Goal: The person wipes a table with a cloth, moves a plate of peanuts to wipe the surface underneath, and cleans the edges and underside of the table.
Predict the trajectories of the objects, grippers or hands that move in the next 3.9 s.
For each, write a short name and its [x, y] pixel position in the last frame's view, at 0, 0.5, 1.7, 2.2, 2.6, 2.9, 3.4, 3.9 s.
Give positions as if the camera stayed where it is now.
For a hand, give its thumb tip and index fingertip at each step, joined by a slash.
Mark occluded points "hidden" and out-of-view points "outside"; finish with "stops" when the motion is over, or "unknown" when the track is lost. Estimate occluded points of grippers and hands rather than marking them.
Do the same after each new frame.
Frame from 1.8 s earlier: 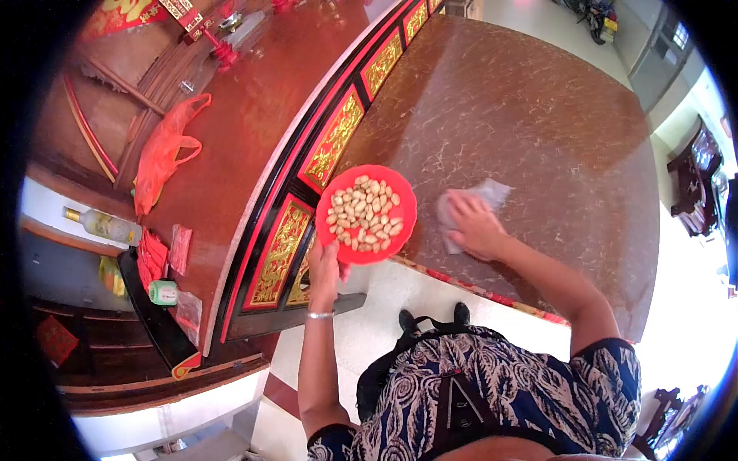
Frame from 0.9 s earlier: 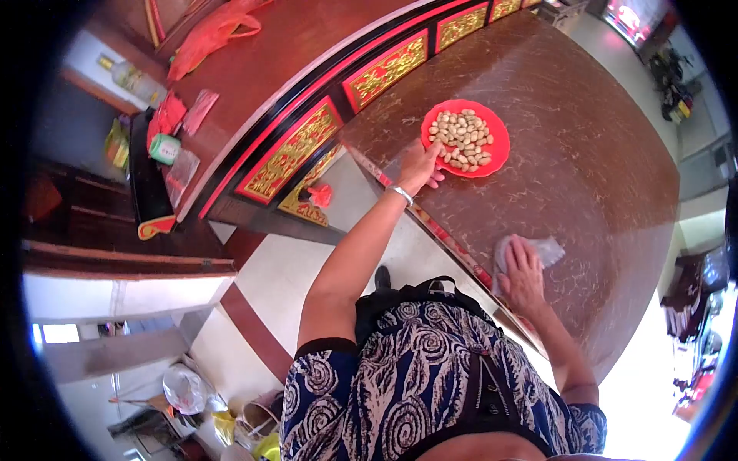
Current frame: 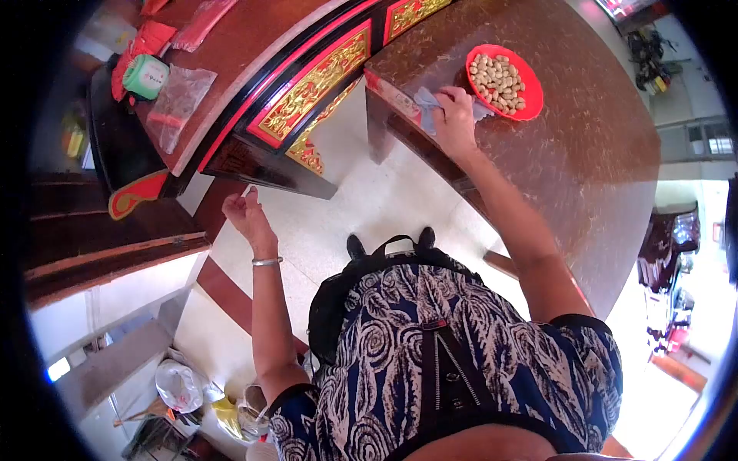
gray cleaning cloth: [442, 109] [419, 186] [394, 128] [398, 131] [415, 152] [425, 165] [441, 188] [449, 193]
left hand: [251, 188]/[238, 194] [246, 165]/[207, 150] [249, 171]/[238, 163] [249, 166]/[239, 160] [248, 173]/[244, 171] [243, 175]/[239, 173] [254, 166]/[249, 163] [251, 168]/[248, 156]
right hand: [436, 112]/[433, 100] [434, 173]/[430, 169] [397, 128]/[400, 115] [412, 152]/[403, 136] [412, 142]/[411, 137] [401, 131]/[404, 125] [438, 185]/[449, 180] [448, 181]/[453, 176]

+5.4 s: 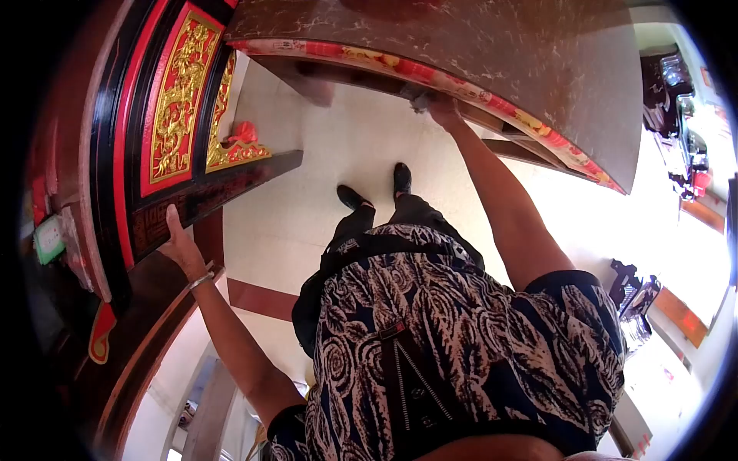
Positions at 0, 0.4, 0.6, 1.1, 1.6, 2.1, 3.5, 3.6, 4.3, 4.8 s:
gray cleaning cloth: [416, 99] [421, 108] [452, 126] hidden hidden hidden hidden hidden hidden hidden
left hand: [170, 205]/[157, 204] [169, 216]/[158, 217] [166, 253]/[156, 245] [154, 267]/[136, 275] [151, 276]/[133, 274] [154, 277]/[138, 274] [300, 266]/[278, 254] [299, 264]/[276, 252] [305, 266]/[292, 260] [343, 306]/[336, 302]
right hand: [426, 95]/[422, 87] [427, 95]/[426, 92] [448, 104]/[448, 101] [435, 137]/[437, 131] [447, 148]/[445, 143] [455, 147]/[450, 142] [453, 161]/[448, 158] [468, 164]/[462, 162] [514, 173]/[511, 172] [519, 175]/[519, 174]

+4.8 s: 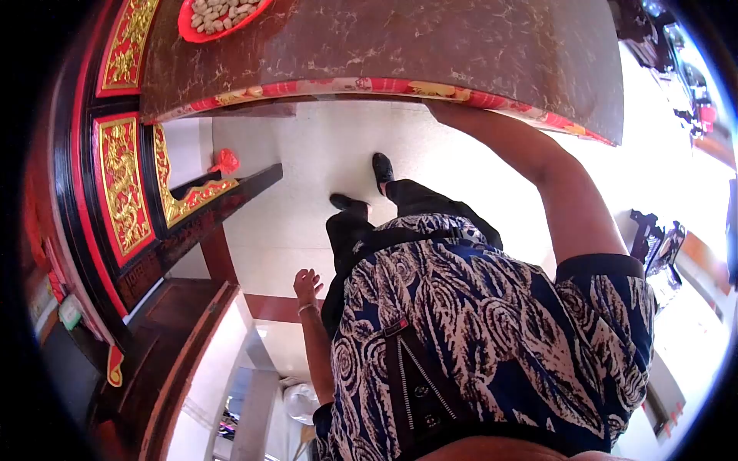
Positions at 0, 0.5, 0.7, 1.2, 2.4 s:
gray cleaning cloth: hidden hidden hidden [442, 83] [401, 105]
left hand: [311, 269]/[307, 267] [331, 276]/[326, 274] [345, 288]/[340, 285] [349, 294]/[346, 292] [370, 319]/[367, 317]
right hand: [440, 106]/[441, 105] [437, 110]/[440, 108] [439, 119]/[441, 119] [440, 76]/[441, 69] [413, 99]/[410, 86]

